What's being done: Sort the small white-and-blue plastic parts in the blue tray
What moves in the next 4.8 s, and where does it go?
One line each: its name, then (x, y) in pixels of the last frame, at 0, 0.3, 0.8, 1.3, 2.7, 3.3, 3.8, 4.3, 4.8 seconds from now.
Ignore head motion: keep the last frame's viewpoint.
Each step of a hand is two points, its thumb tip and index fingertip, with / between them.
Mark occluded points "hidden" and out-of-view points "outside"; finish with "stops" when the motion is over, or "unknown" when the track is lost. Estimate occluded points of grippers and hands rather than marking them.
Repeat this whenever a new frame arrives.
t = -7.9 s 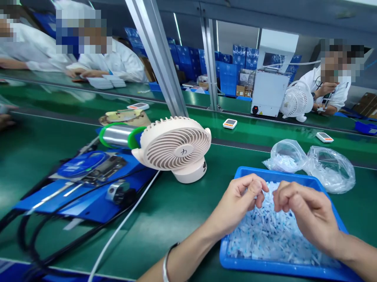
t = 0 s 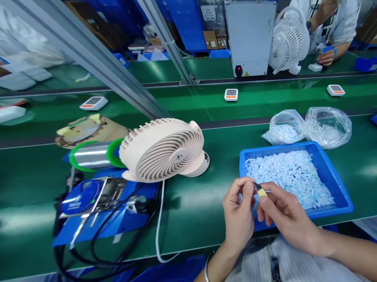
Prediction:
yellow-handled craft knife: (262, 193) (259, 193) (257, 193) (256, 193) (279, 207) (262, 190) stops
right hand: (259, 197)/(252, 200) (256, 198)/(254, 210) (254, 197)/(257, 212) (252, 197)/(251, 210) (265, 189)/(265, 202) (263, 198)/(268, 212) (261, 198)/(265, 213) (259, 199)/(265, 217) (259, 195)/(265, 215)

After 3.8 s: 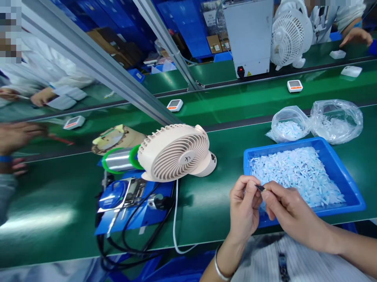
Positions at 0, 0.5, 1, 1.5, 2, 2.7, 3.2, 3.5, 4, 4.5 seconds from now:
yellow-handled craft knife: (262, 189) (261, 191) (261, 190) (279, 220) (291, 231) (266, 190) (265, 190) (264, 191) (289, 224) (295, 215)
small white-and-blue plastic part: (257, 186) (257, 188) (258, 189) (258, 190) (261, 195) hidden hidden hidden (264, 193) (268, 190)
left hand: (253, 182)/(257, 187) (253, 182)/(256, 188) (251, 182)/(256, 186) (250, 186)/(258, 188) (252, 193)/(260, 191) (256, 188)/(263, 191) (258, 188)/(264, 191) (256, 188)/(263, 191) (259, 195)/(267, 193) (263, 190)/(269, 191)
right hand: (262, 195)/(267, 210) (260, 196)/(267, 213) (260, 193)/(267, 212) (260, 193)/(265, 219) (269, 203)/(273, 225) (267, 196)/(272, 212) (266, 198)/(270, 214) (263, 197)/(268, 216) (269, 195)/(275, 222) (277, 191)/(281, 214)

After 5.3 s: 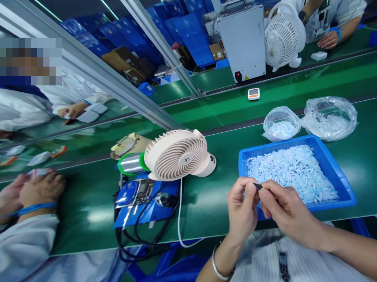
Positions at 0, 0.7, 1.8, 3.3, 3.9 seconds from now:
yellow-handled craft knife: (260, 187) (259, 188) (277, 217) (274, 187) (277, 186)
small white-and-blue plastic part: hidden hidden (256, 190) (265, 185) (267, 184)
left hand: (252, 184)/(257, 189) (252, 185)/(257, 190) (251, 191)/(257, 187) (269, 189)/(261, 194) (273, 197)/(268, 202)
right hand: (260, 193)/(265, 209) (258, 195)/(265, 210) (258, 194)/(261, 214) (276, 191)/(270, 193) (279, 185)/(272, 184)

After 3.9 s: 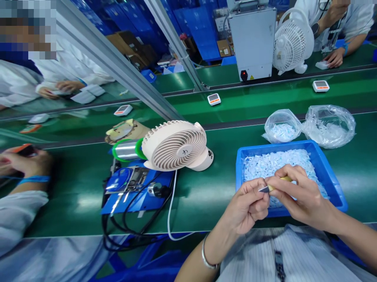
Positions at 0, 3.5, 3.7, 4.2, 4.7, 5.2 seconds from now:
small white-and-blue plastic part: (265, 183) hidden hidden (281, 165) (277, 159) hidden
left hand: (269, 196)/(264, 201) (282, 198)/(277, 206) (288, 193)/(283, 202) (284, 164)/(278, 176) (281, 156)/(273, 167) (275, 158)/(276, 162)
right hand: (276, 186)/(269, 184) (348, 267)/(335, 259) (319, 213)/(308, 209) (289, 171)/(281, 171) (285, 163)/(281, 170) (283, 148)/(288, 158)

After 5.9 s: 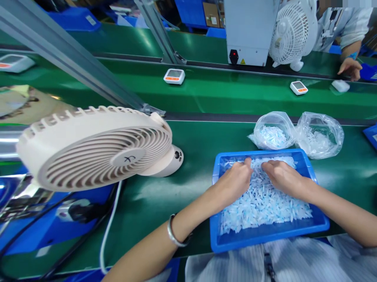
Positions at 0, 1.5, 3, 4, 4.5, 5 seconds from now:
small white plastic part: hidden (254, 163) (252, 166) (235, 159) (231, 162) (230, 165)
left hand: (248, 171)/(251, 164) (255, 165)/(253, 169) (252, 162)/(248, 176) (236, 155)/(229, 166) (235, 154)/(225, 163) (237, 156)/(237, 157)
right hand: (271, 171)/(266, 174) (259, 164)/(253, 162) (261, 169)/(255, 170) (240, 190)/(247, 179) (259, 173)/(263, 174) (249, 182)/(245, 179)

